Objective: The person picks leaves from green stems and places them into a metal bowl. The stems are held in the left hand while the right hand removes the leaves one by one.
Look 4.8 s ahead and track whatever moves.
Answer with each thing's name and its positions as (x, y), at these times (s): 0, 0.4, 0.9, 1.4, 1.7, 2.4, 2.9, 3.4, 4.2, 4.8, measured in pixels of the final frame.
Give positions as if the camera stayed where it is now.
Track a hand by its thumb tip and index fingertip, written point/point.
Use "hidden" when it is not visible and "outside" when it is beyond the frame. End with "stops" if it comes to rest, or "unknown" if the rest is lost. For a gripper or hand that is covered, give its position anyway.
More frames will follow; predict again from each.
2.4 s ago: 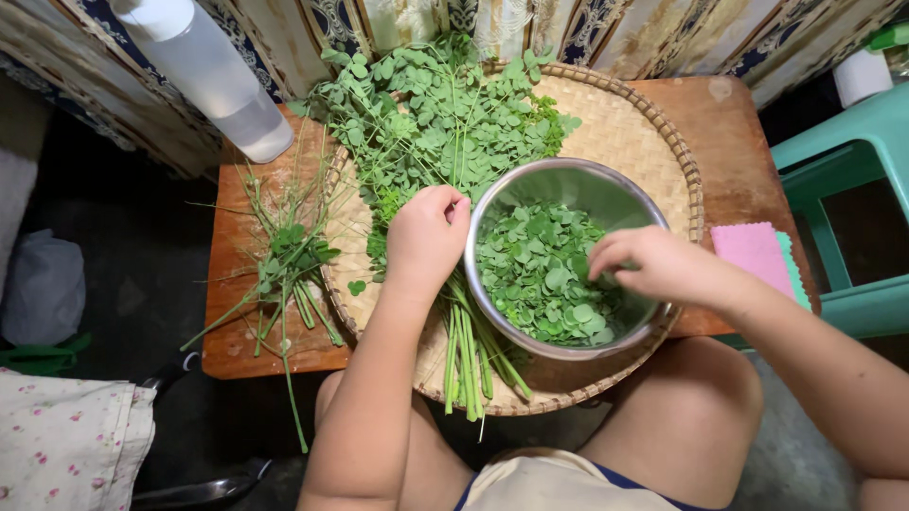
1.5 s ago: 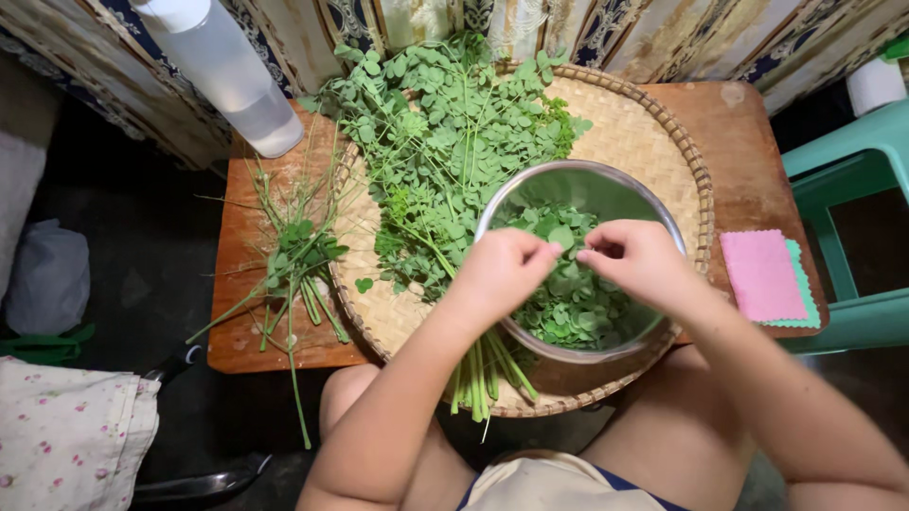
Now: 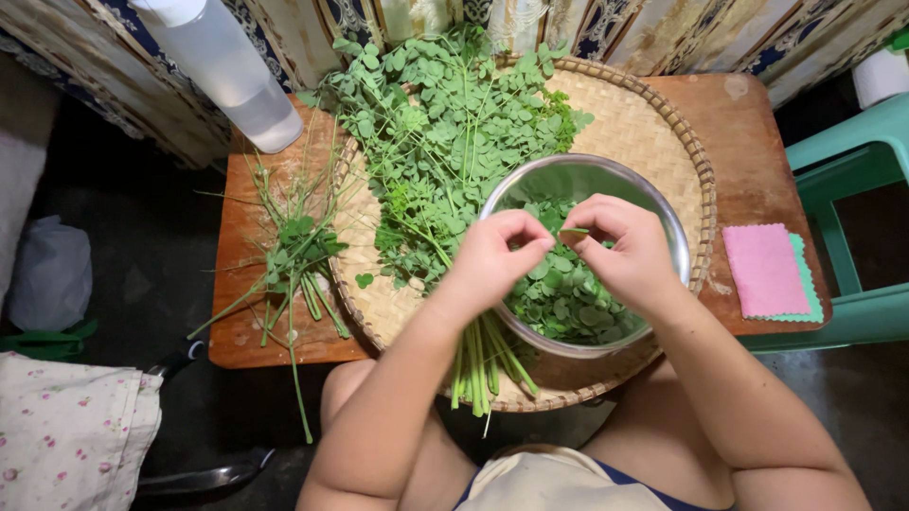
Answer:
leafy green moringa stem: (426, 241) (426, 241) (420, 221) (417, 204) (466, 188) (521, 135) (487, 109) (487, 110) (589, 175) (537, 156)
left hand: (548, 245)/(547, 242) (427, 258)/(406, 277) (427, 229)/(412, 241) (419, 192)/(422, 211) (452, 180)/(456, 200) (505, 235)/(506, 239) (517, 221)/(524, 202) (507, 217)/(510, 219) (514, 232)/(521, 214) (508, 210)/(506, 214)
right hand: (571, 237)/(568, 236) (556, 284)/(549, 252) (542, 298)/(536, 271) (512, 303)/(494, 295) (519, 268)/(496, 253) (543, 244)/(529, 221) (527, 267)/(525, 207) (595, 211)/(566, 206) (557, 225)/(553, 220) (556, 247)/(556, 243)

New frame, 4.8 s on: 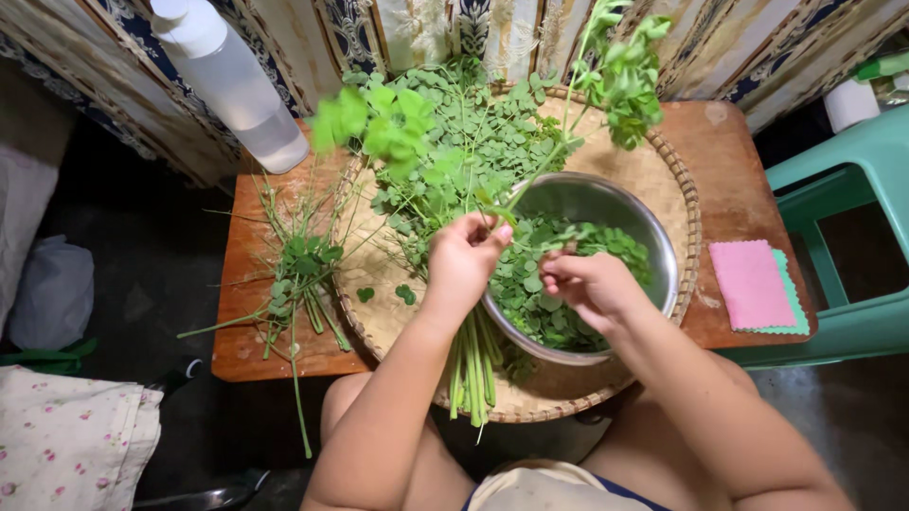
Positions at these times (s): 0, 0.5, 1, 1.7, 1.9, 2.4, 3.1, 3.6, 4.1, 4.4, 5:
leafy green moringa stem: (533, 177) (543, 184) (556, 199) (545, 184) (546, 188) (508, 150) (513, 156) (481, 137) (524, 149) (491, 129) (569, 284)
left hand: (506, 229)/(504, 233) (508, 248)/(505, 233) (509, 257)/(508, 240) (484, 251)/(485, 236) (484, 253)/(486, 235) (472, 226)/(470, 213) (488, 228)/(483, 217) (463, 216)/(458, 203) (481, 230)/(480, 214) (432, 204)/(431, 192) (487, 263)/(484, 276)
right hand: (552, 264)/(552, 260) (591, 258)/(592, 243) (544, 270)/(539, 262) (540, 286)/(530, 277) (544, 289)/(532, 281) (562, 283)/(563, 258) (548, 255)/(546, 248) (580, 287)/(579, 278) (559, 274)/(556, 265) (599, 272)/(596, 263) (587, 249)/(580, 235)

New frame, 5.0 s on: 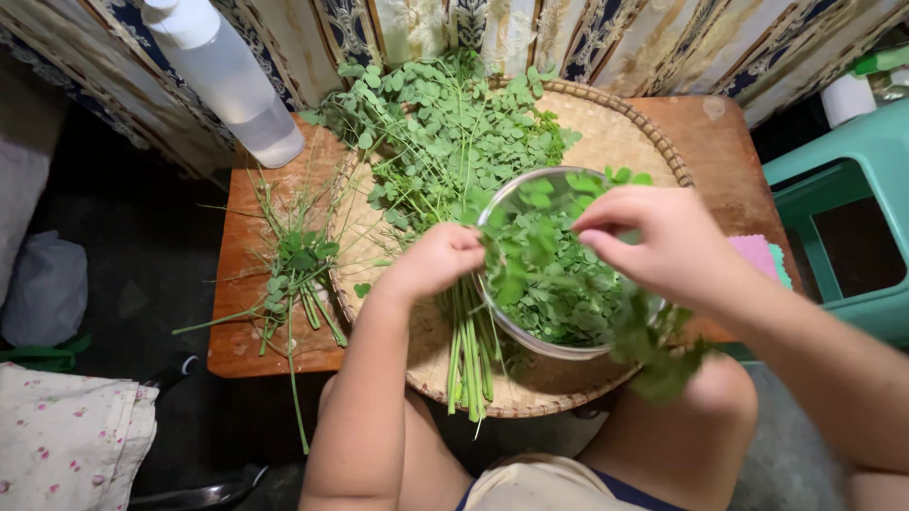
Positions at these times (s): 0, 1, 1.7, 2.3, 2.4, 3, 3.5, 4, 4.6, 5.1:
leafy green moringa stem: (568, 277) (556, 319) (563, 344) (562, 342) (564, 342) (540, 329) (521, 343) (521, 330) (500, 326) (485, 322)
left hand: (486, 256)/(483, 269) (491, 272)/(484, 272) (507, 307)/(501, 301) (488, 301)/(485, 293) (487, 300)/(486, 293) (516, 269)/(519, 266) (510, 266)/(513, 262) (514, 240)/(505, 238) (495, 235)/(486, 232) (451, 206)/(441, 220)
right hand: (586, 240)/(579, 226) (559, 264)/(557, 258) (532, 301)/(522, 292) (559, 281)/(535, 252) (555, 295)/(535, 276) (557, 257)/(550, 253) (565, 225)/(539, 234) (535, 241)/(530, 237) (566, 247)/(567, 239) (562, 247)/(560, 240)

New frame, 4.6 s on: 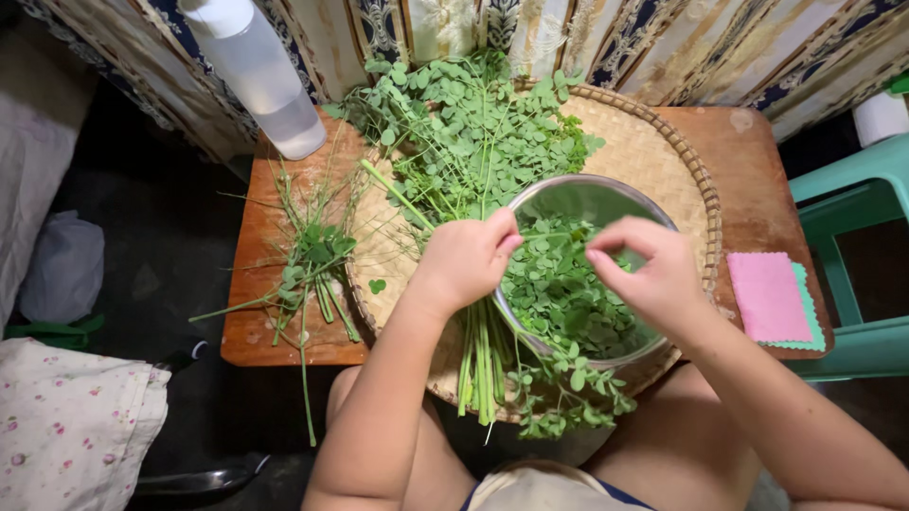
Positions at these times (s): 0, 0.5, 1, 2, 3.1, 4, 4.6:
leafy green moringa stem: (518, 329) (502, 324) (509, 286) (531, 336) (552, 299) (514, 299) (509, 302)
left hand: (519, 238)/(510, 235) (475, 207)/(463, 220) (452, 189)/(446, 195) (534, 287)/(514, 296) (536, 255)/(531, 252) (515, 252)/(504, 253) (513, 254)/(503, 254)
right hand: (590, 255)/(591, 246) (583, 254)/(581, 247) (545, 293)/(532, 273) (561, 288)/(551, 278) (559, 248)/(556, 237) (592, 258)/(592, 242) (592, 264)/(586, 254)

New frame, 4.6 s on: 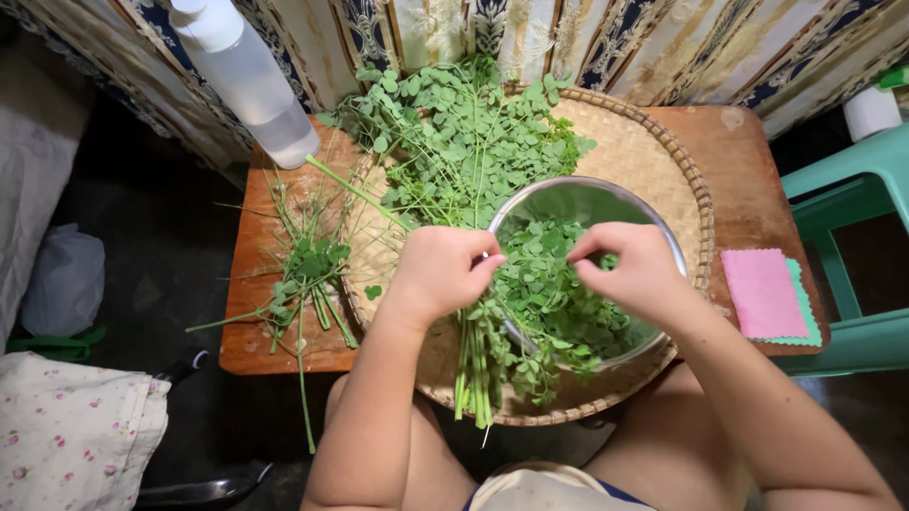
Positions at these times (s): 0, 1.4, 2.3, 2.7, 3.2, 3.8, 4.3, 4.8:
leafy green moringa stem: (500, 305) (501, 299) (525, 279) (557, 231) (552, 196) (535, 241) (522, 225) (551, 223)
left hand: (502, 258)/(493, 258) (492, 246)/(484, 249) (461, 208)/(461, 210) (507, 262)/(513, 241) (500, 236)/(495, 247) (515, 272)/(503, 276) (500, 258)/(496, 263) (511, 249)/(517, 250)
right hand: (581, 266)/(576, 257) (563, 269)/(557, 248) (597, 287)/(568, 242) (674, 215)/(641, 180) (605, 236)/(605, 218) (535, 280)/(523, 266) (581, 265)/(573, 255) (547, 255)/(525, 238)

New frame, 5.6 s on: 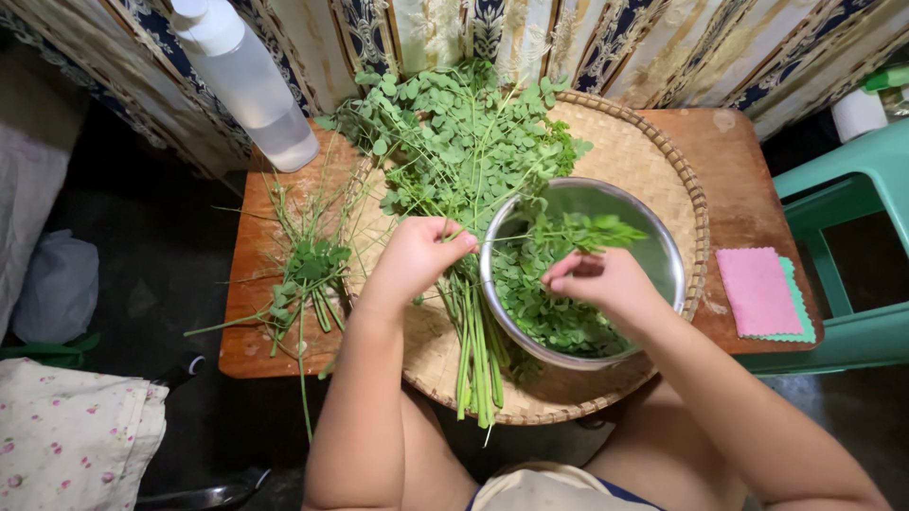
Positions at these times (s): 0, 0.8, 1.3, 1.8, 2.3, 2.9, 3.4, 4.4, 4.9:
leafy green moringa stem: (518, 227) (523, 232) (523, 228) (523, 205) (520, 210) (524, 216) (508, 213) (514, 217) (528, 223)
left hand: (475, 241)/(471, 247) (496, 272)/(489, 273) (476, 249)/(473, 252) (496, 244)/(491, 251) (499, 252)/(495, 256) (504, 258)/(498, 261) (478, 252)/(470, 259) (498, 250)/(496, 236) (527, 264)/(525, 254)
right hand: (555, 288)/(554, 281) (553, 297)/(542, 287) (591, 263)/(585, 254) (559, 251)/(547, 246) (563, 253)/(565, 241) (567, 272)/(571, 270) (601, 260)/(609, 252) (585, 283)/(578, 273) (543, 260)/(542, 253)

